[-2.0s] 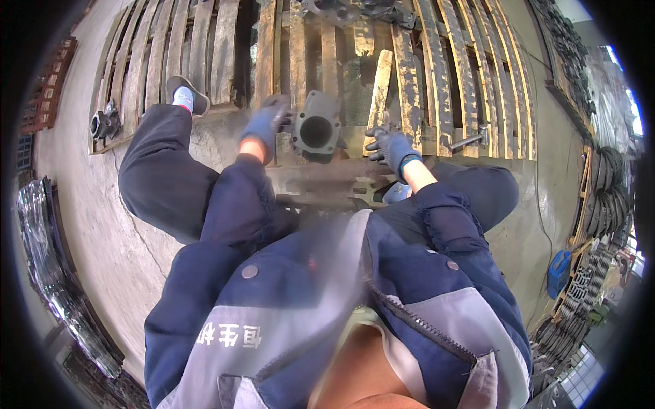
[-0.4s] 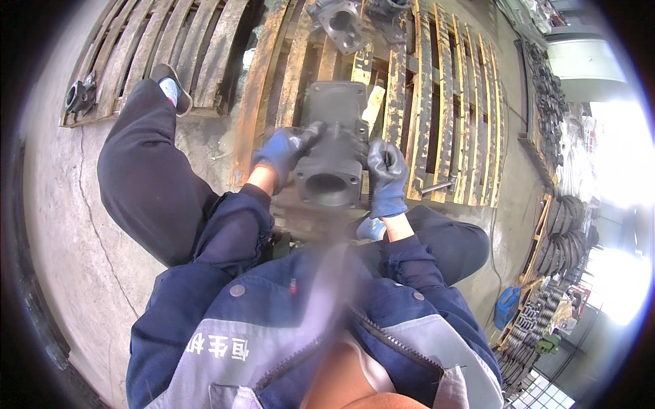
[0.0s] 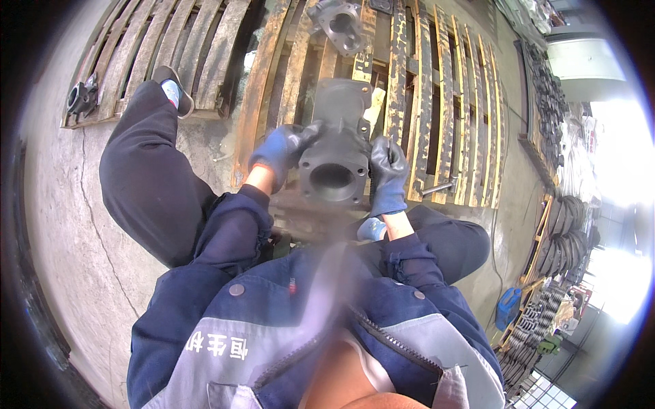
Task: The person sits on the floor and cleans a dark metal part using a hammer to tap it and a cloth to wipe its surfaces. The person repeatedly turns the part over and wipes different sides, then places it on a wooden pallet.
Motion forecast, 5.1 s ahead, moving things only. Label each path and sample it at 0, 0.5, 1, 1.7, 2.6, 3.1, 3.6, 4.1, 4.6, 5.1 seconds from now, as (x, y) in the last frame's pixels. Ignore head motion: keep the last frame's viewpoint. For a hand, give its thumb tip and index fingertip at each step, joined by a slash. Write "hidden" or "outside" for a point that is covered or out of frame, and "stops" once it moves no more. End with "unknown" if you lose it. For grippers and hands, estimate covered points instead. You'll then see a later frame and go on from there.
dark flanged metal valve housing: (337, 143) (332, 143) (325, 145) (330, 143) (341, 149) (364, 133) (355, 133) (348, 142) (356, 144) (344, 131)
left hand: (318, 127)/(312, 143) (316, 129)/(308, 146) (318, 132)/(302, 146) (304, 131)/(303, 144) (309, 137)/(305, 159) (323, 123)/(317, 129) (315, 123)/(312, 123) (310, 138)/(317, 147) (309, 127)/(316, 141) (294, 129)/(301, 132)
right hand: (376, 147)/(372, 146) (374, 143)/(373, 146) (368, 145)/(369, 155) (369, 143)/(367, 145) (367, 151)/(373, 141) (375, 170)/(398, 147) (377, 160)/(391, 140) (395, 142)/(389, 143) (386, 155)/(395, 140) (378, 138)/(382, 140)

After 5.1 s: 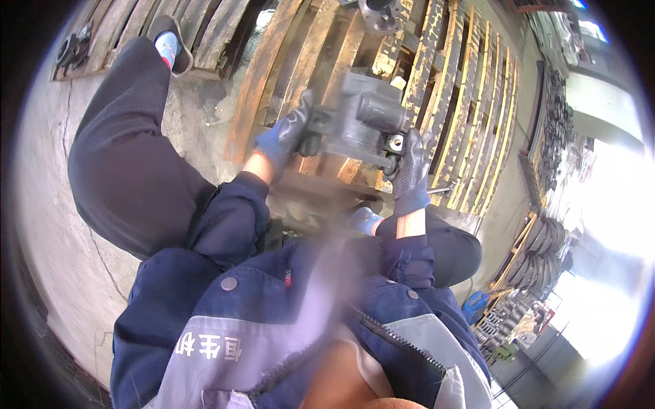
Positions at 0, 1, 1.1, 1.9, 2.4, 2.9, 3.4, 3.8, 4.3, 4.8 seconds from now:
dark flanged metal valve housing: (360, 121) (314, 137) (316, 135) (321, 140) (303, 124) (312, 111) (308, 114) (305, 124) (301, 113) (301, 115)
small flat metal scraper: hidden hidden hidden hidden hidden hidden (365, 121) (348, 120) (394, 158) (393, 165)
left hand: (305, 108)/(311, 110) (297, 123)/(310, 126) (298, 119)/(310, 125) (290, 90)/(289, 112) (279, 121)/(275, 118) (325, 141)/(320, 115) (287, 129)/(290, 109) (282, 141)/(284, 120) (281, 125)/(283, 106) (274, 131)/(278, 115)
right hand: (395, 136)/(396, 136) (308, 185)/(340, 146) (314, 173)/(345, 140) (359, 135)/(356, 141) (328, 130)/(326, 123) (330, 116)/(325, 119) (338, 118)/(334, 115) (328, 121)/(321, 116) (376, 156)/(384, 155) (387, 175)/(393, 176)

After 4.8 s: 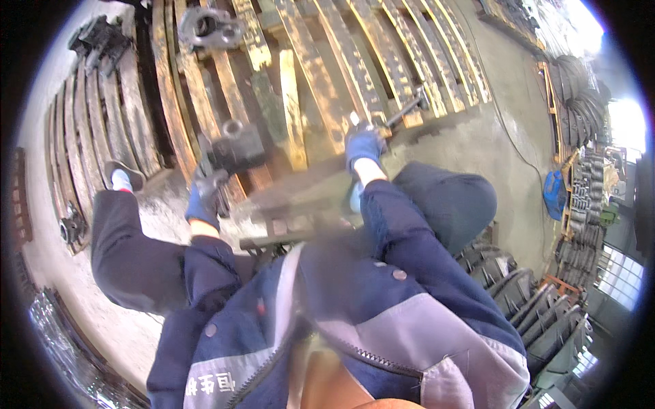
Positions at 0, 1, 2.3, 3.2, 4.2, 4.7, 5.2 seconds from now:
dark flanged metal valve housing: (233, 149) (218, 156) (241, 148) (235, 151) (229, 152) (226, 150) (223, 151)
steel hammer: (407, 108) (417, 101) (236, 156) (233, 143) (225, 146) (228, 148) (386, 81)
left hand: (222, 176)/(218, 163) (207, 183)/(207, 178) (230, 166)/(226, 150) (224, 172)/(219, 152) (222, 175)/(217, 152) (219, 173)/(215, 154) (213, 176)/(209, 163)
right hand: (355, 132)/(364, 129) (390, 125)/(394, 125) (265, 164)/(269, 167) (259, 162)/(263, 164) (262, 162)/(263, 167) (268, 150)/(268, 153) (381, 96)/(378, 100)

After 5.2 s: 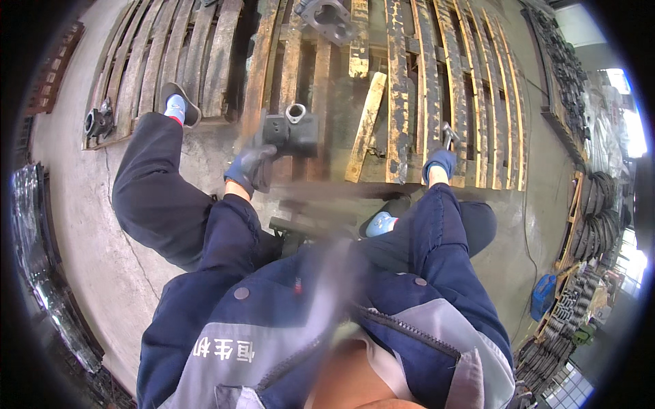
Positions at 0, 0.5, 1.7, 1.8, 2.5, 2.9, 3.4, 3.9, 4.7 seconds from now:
dark flanged metal valve housing: (290, 131) (287, 133) (264, 77) (266, 47) (275, 17) stops
left hand: (271, 148)/(271, 134) (270, 150)/(269, 139) (254, 116)/(265, 116) (264, 119)/(250, 105) (285, 106)/(287, 105) (327, 159)/(332, 153) (312, 192)/(309, 188) (311, 192)/(310, 191) (313, 188)/(314, 185)
right hand: (438, 149)/(434, 152) (430, 165)/(433, 164) (265, 62)/(272, 63) (257, 28)/(266, 28) (393, 9)/(391, 9) (441, 139)/(438, 143) (427, 124)/(425, 125) (428, 125)/(423, 125) (448, 124)/(447, 122)

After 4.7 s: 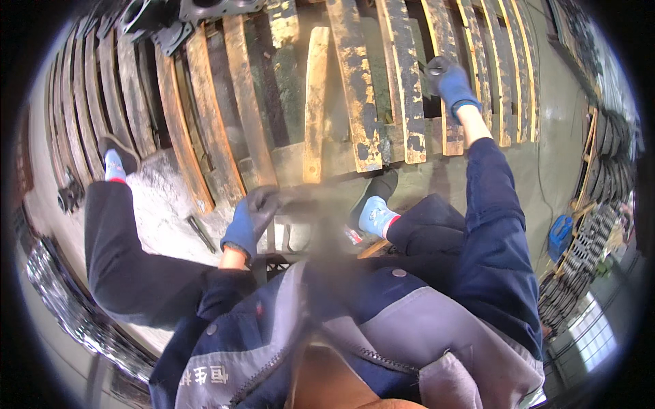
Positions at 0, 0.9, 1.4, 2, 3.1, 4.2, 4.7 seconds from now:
steel hammer: hidden hidden hidden hidden (259, 63) (209, 147) (209, 147)
left hand: (272, 199)/(274, 191) (269, 198)/(271, 192) (272, 202)/(272, 196) (273, 203)/(273, 196) (297, 214)/(294, 205) (62, 308)/(44, 292) (113, 175)/(107, 155)
right hand: (433, 69)/(432, 67) (421, 105)/(420, 102) (417, 84)/(414, 90) (422, 83)/(419, 95) (309, 68)/(305, 75) outside/(351, 5) (283, 168)/(274, 159)

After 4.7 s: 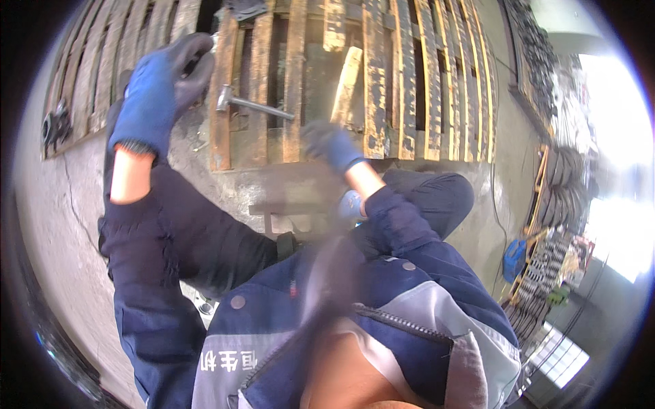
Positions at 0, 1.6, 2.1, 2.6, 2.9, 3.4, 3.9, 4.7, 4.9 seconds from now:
small flat metal scraper: hidden (386, 136) (383, 132) (407, 115) (427, 101) (475, 69) hidden hidden hidden
left hand: (207, 56)/(208, 40) (241, 84)/(244, 70) (241, 85)/(243, 71) (345, 130)/(341, 115) (374, 129)/(335, 102) (141, 334)/(142, 329) (75, 197)/(62, 189) (58, 122)/(53, 126) (55, 127)/(54, 129)
right hand: (310, 142)/(303, 133) (385, 145)/(392, 147) (375, 155)/(379, 153) (340, 123)/(324, 108) (377, 117)/(367, 98) (471, 68)/(453, 66) (453, 75)/(455, 72) (434, 75)/(445, 78) (435, 84)/(442, 85)

